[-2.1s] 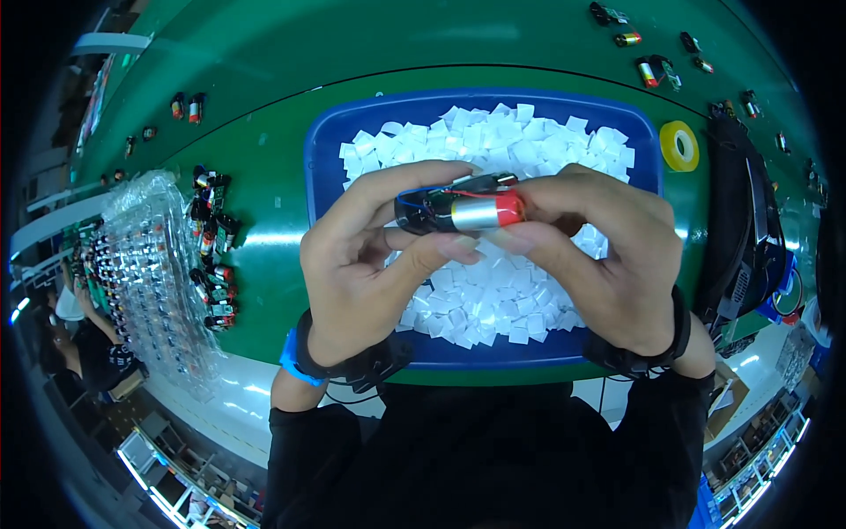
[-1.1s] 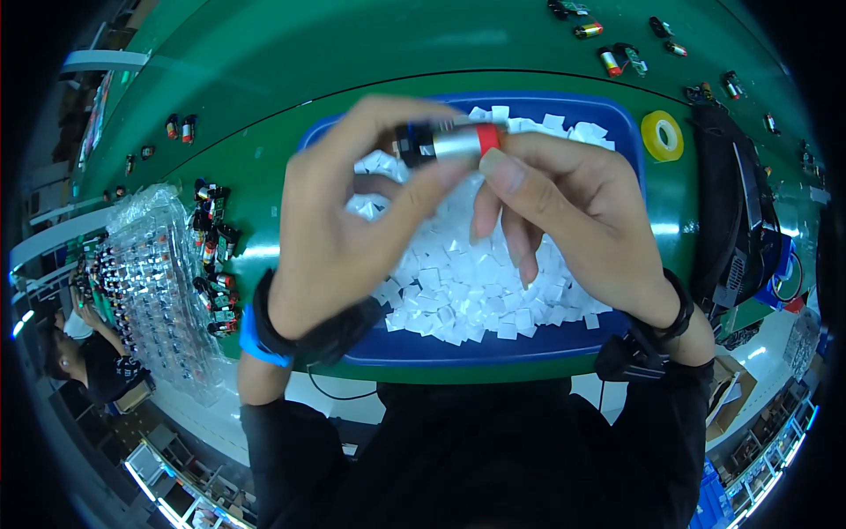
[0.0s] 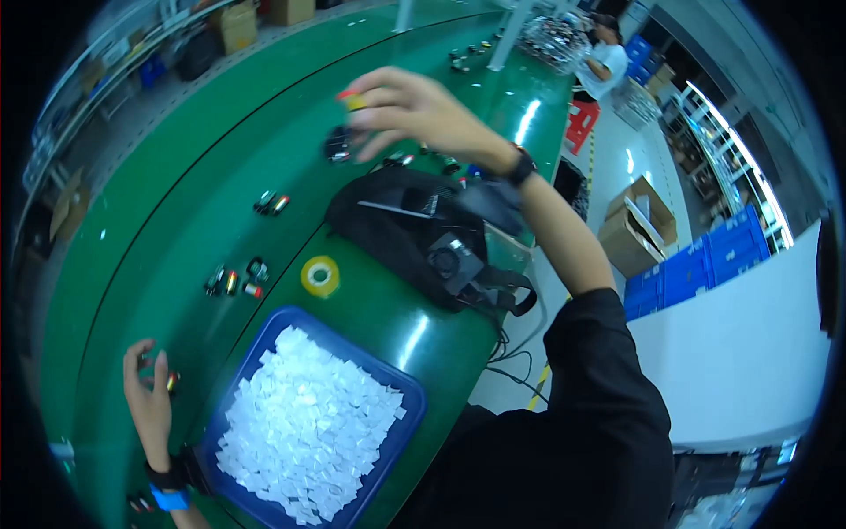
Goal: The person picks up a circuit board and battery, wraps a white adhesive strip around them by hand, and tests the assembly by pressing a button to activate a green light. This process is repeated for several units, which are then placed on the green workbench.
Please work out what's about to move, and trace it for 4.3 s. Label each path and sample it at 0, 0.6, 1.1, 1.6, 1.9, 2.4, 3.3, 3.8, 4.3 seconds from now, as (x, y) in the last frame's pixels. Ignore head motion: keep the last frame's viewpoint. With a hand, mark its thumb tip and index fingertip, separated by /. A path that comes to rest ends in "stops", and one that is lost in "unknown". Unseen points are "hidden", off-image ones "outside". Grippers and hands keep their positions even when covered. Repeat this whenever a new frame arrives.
battery and circuit board assembly: (345, 127) (569, 314) hidden hidden hidden hidden hidden hidden hidden
battery and circuit board assembly: (222, 282) (222, 282) (222, 282) (222, 282) (222, 282) (214, 301) (238, 458) (240, 458) (252, 455)
left hand: (158, 358)/(149, 344) (151, 337)/(152, 337) (222, 516)/(213, 495) (190, 463)/(190, 457) (210, 426)/(210, 416) (246, 480)/(250, 470) (274, 471)/(245, 449) (266, 465)/(252, 454) (271, 464)/(261, 455)
right hand: (369, 123)/(356, 104) (569, 296)/(559, 293) (600, 98)/(596, 111) (582, 107)/(573, 110) (385, 145)/(369, 146) (216, 293)/(207, 277) (270, 444)/(248, 434) (278, 445)/(259, 438) (281, 454)/(255, 440)

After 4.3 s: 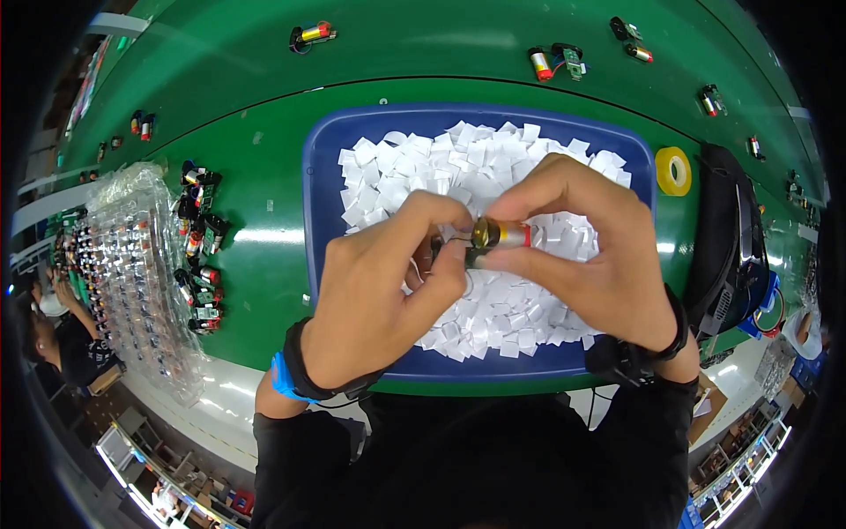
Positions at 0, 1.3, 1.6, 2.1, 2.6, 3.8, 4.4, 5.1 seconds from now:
battery and circuit board assembly: (492, 239) (448, 219) (456, 237) (458, 264) (465, 242) (302, 49) stops
battery and circuit board assembly: (555, 62) (555, 62) (555, 62) (555, 62) (555, 62) (471, 176) (457, 196) (459, 216)
left hand: (452, 248)/(457, 226) (451, 256)/(438, 190) (456, 271)/(448, 197) (470, 285)/(461, 218) (459, 260)/(473, 207) (488, 208)/(489, 172) (454, 251)/(458, 227) (442, 269)/(434, 234)
right hand: (499, 265)/(497, 215) (509, 261)/(528, 219) (488, 269)/(495, 222) (482, 287)/(505, 251) (488, 267)/(487, 234) (547, 205)/(562, 174) (531, 258)/(514, 233) (536, 206)/(551, 182)

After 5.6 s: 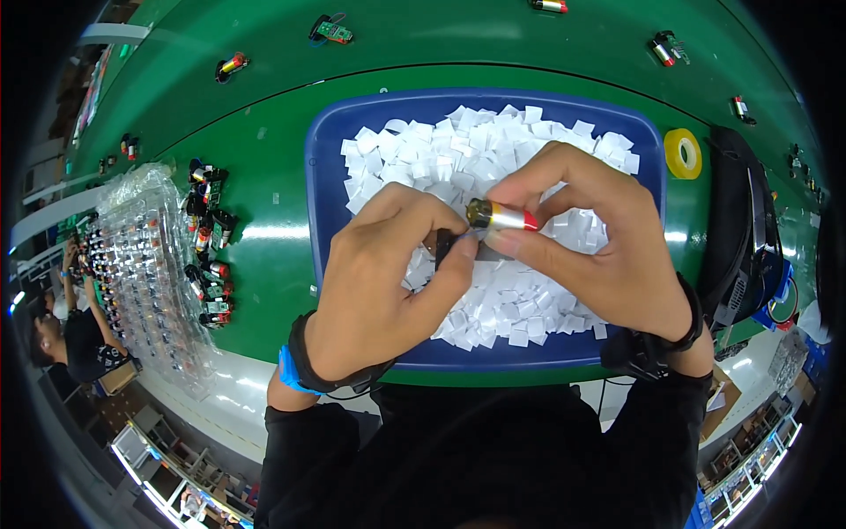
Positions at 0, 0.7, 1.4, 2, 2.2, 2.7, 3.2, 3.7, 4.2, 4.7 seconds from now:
battery and circuit board assembly: (489, 227) (458, 239) (462, 234) (457, 226) (459, 240) (463, 231) (335, 36) stops
battery and circuit board assembly: (549, 5) (549, 5) (549, 5) (549, 5) (549, 5) (549, 5) (549, 5) (513, 51) (466, 226) (455, 199)
left hand: (459, 250)/(456, 232) (419, 216)/(446, 211) (470, 267)/(477, 207) (462, 259)/(458, 187) (468, 269)/(462, 195) (467, 253)/(466, 191) outside (497, 51)/(482, 16) (388, 190)/(434, 225) (463, 240)/(457, 193)
right hand: (504, 247)/(499, 200) (506, 253)/(507, 238) (518, 249)/(509, 234) (494, 273)/(503, 220) (492, 271)/(503, 227) (498, 260)/(491, 226) (500, 278)/(490, 217) (582, 130)/(595, 81) (544, 251)/(521, 227) (517, 230)/(523, 204)

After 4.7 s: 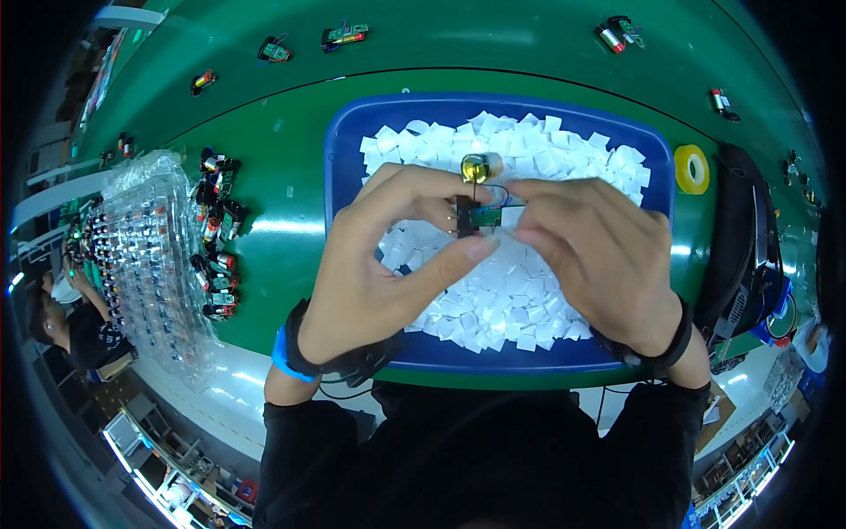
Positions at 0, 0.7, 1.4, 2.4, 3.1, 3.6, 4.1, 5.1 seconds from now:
battery and circuit board assembly: (478, 202) (505, 238) (481, 238) (482, 220) (483, 248) (488, 203) (446, 138) (369, 40)
battery and circuit board assembly: (617, 34) (617, 34) (617, 34) (617, 34) (617, 34) (617, 34) (617, 34) (510, 183)
left hand: (482, 243)/(477, 197) (476, 242)/(472, 224) (453, 219)/(486, 195) (475, 256)/(473, 182) (480, 273)/(478, 216) (491, 197)/(496, 176) outside (486, 260)/(484, 238)
right hand: (532, 236)/(540, 211) (517, 252)/(522, 206) (517, 261)/(526, 248) (520, 263)/(536, 213) (501, 285)/(521, 247) (527, 251)/(529, 194) (545, 236)/(557, 196) (562, 205)/(570, 202)

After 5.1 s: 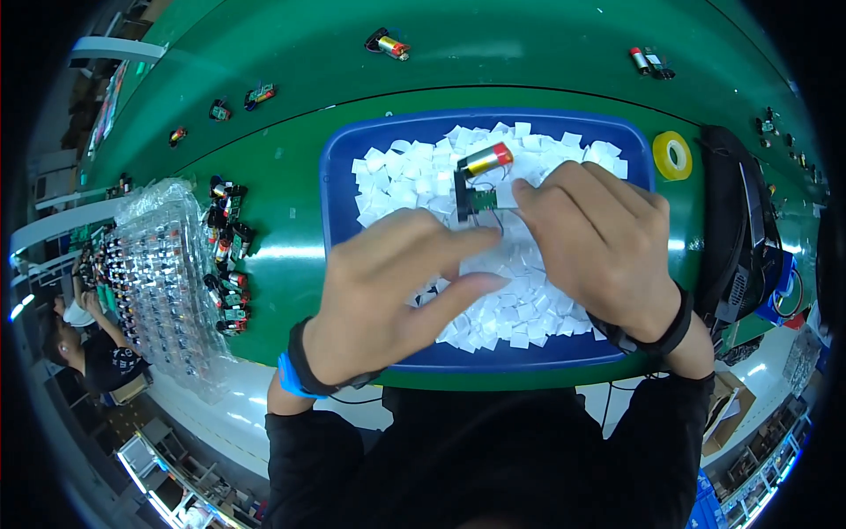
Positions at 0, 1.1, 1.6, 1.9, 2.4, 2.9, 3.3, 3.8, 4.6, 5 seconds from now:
battery and circuit board assembly: (481, 185) (458, 226) (465, 228) (471, 237) (458, 243) (454, 234) (453, 215) (456, 229) (479, 176) (441, 136)
left hand: (466, 257)/(460, 236) (460, 237)/(457, 210) (450, 242)/(451, 218) (453, 259)/(459, 238) (437, 213)/(465, 207) (460, 260)/(476, 217) (458, 252)/(461, 197) (464, 264)/(447, 199) (508, 179)/(504, 172) (523, 12)/outside
right hand: (534, 200)/(539, 196) (513, 260)/(512, 232) (486, 252)/(477, 192) (499, 251)/(499, 215) (497, 257)/(492, 245) (499, 253)/(493, 244) (504, 250)/(509, 214) (487, 257)/(486, 230) (518, 225)/(524, 173) (528, 226)/(539, 194)

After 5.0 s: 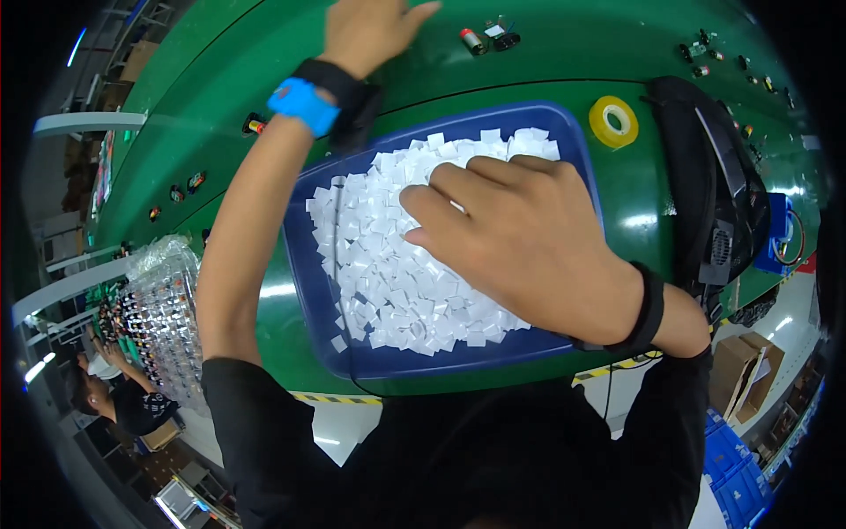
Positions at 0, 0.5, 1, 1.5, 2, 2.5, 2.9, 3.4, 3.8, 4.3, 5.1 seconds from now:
battery and circuit board assembly: (336, 176) (306, 149) (284, 129) stops
battery and circuit board assembly: (488, 38) (480, 86) (371, 243) (362, 238) (372, 231) (392, 249) (371, 269) (374, 261) (355, 242) (351, 249) (368, 252)
left hand: (433, 23)/(400, 16) (478, 56)/(458, 73) (385, 269)/(370, 252) (333, 238)/(372, 244) (387, 261)/(388, 234) (392, 269)/(394, 249) (367, 273)/(375, 260) (391, 278)/(398, 235) (377, 274)/(372, 222) (376, 275)/(353, 220) (387, 274)/(365, 227)
right hand: (442, 235)/(439, 203) (478, 134)/(467, 90) (432, 267)/(418, 240) (441, 238)/(411, 223) (428, 249)/(417, 229) (422, 264)/(399, 219) (424, 277)/(399, 250) (416, 264)/(413, 258) (417, 266)/(395, 227) (394, 266)/(399, 246) (400, 262)/(396, 249)

